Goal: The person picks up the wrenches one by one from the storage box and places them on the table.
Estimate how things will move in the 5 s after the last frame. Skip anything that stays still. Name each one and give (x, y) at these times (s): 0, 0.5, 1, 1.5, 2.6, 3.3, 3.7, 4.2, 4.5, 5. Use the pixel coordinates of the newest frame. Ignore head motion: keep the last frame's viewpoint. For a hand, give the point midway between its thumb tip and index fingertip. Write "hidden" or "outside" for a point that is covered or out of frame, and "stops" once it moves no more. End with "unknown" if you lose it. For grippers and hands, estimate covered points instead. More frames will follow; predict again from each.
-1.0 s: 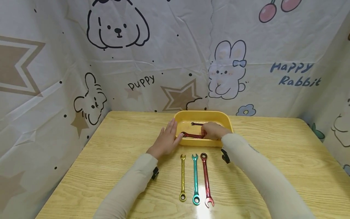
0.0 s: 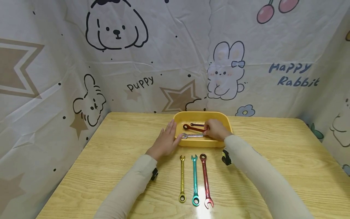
dark red ratchet wrench: (201, 130) (204, 120) (212, 127) (224, 163) (225, 173) (223, 175) (219, 177) (218, 178) stops
right hand: (204, 132) (206, 123) (213, 131) (223, 164) (222, 174) (220, 175) (218, 177) (216, 180) stops

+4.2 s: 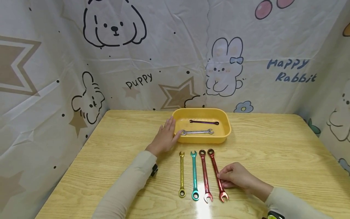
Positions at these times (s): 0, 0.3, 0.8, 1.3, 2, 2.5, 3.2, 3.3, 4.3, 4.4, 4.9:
right hand: (215, 175) (214, 176) (213, 176) (213, 175) (215, 176) (216, 174) (201, 127) (200, 125) (196, 124) (196, 126) (195, 131)

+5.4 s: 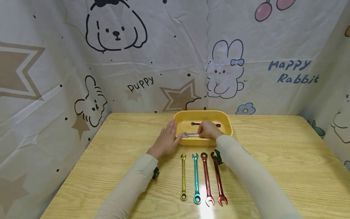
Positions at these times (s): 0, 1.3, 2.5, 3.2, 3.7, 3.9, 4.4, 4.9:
silver open-end wrench: (199, 135) (199, 135) (205, 119) (223, 146) (233, 172) (232, 176) (229, 178) (229, 178)
right hand: (198, 135) (199, 136) (204, 120) (220, 145) (230, 169) (229, 174) (226, 175) (226, 175)

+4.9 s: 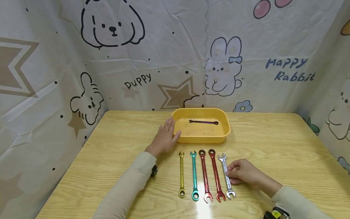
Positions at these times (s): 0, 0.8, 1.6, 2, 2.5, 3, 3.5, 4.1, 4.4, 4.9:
right hand: (224, 172) (224, 173) (224, 172) (218, 159) (213, 125) (207, 111) (204, 116) (204, 126) stops

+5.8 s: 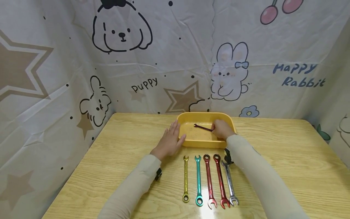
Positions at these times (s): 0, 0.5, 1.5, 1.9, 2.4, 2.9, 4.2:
small purple wrench: (208, 130) (206, 130) (212, 121) (225, 130) (241, 164) (241, 177) (239, 179)
right hand: (212, 131) (209, 131) (215, 125) (225, 137) (240, 169) (240, 182) (239, 183)

